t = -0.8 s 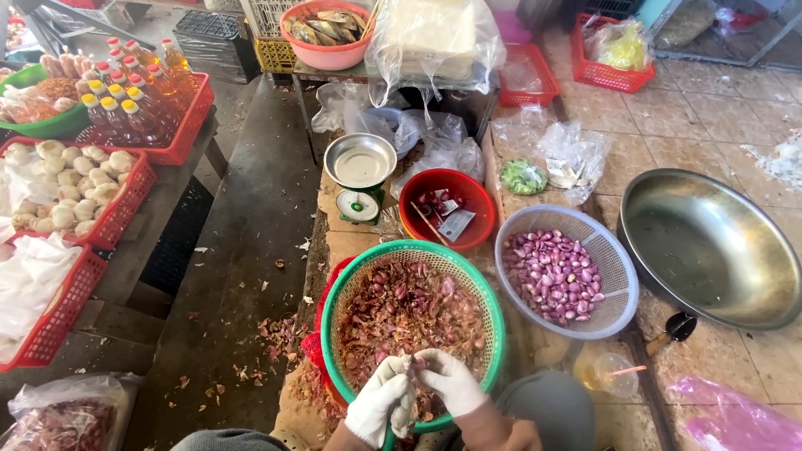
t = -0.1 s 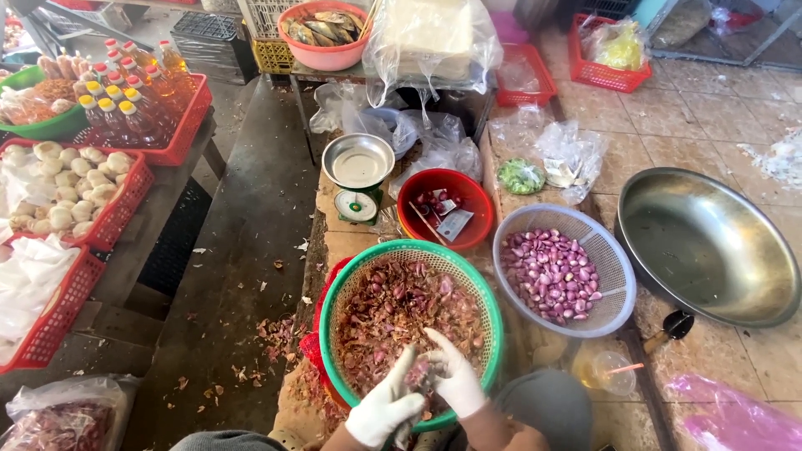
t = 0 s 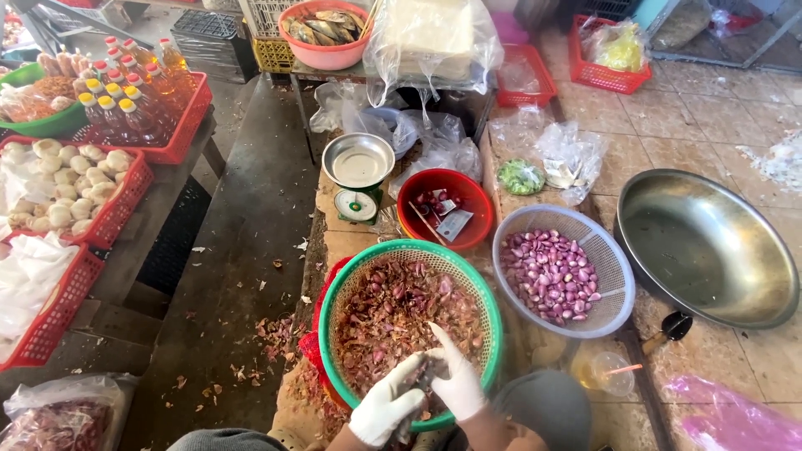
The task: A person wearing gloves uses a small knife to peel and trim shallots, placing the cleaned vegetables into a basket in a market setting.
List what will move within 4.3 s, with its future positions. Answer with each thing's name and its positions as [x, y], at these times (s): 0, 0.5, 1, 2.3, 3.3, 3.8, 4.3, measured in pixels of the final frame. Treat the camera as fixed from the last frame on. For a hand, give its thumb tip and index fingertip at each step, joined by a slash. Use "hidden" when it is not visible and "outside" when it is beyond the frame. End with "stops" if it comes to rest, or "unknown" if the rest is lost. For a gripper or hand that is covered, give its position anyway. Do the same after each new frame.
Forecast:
small knife with green handle: [406, 411] [407, 408] [392, 404] [387, 379] [409, 394] [397, 402] [381, 398]
purple shallot: hidden hidden hidden [435, 325] [424, 356] [410, 356] [421, 355]
left hand: [423, 393]/[417, 354] [418, 384]/[424, 352] [405, 374]/[394, 341] [391, 362]/[399, 348] [422, 379]/[416, 348] [406, 367]/[408, 350] [393, 357]/[384, 336]
right hand: [433, 379]/[432, 325] [431, 358]/[427, 356] [430, 362]/[428, 345] [433, 329]/[437, 327] [424, 353]/[426, 350] [416, 355]/[415, 349] [425, 355]/[420, 345]

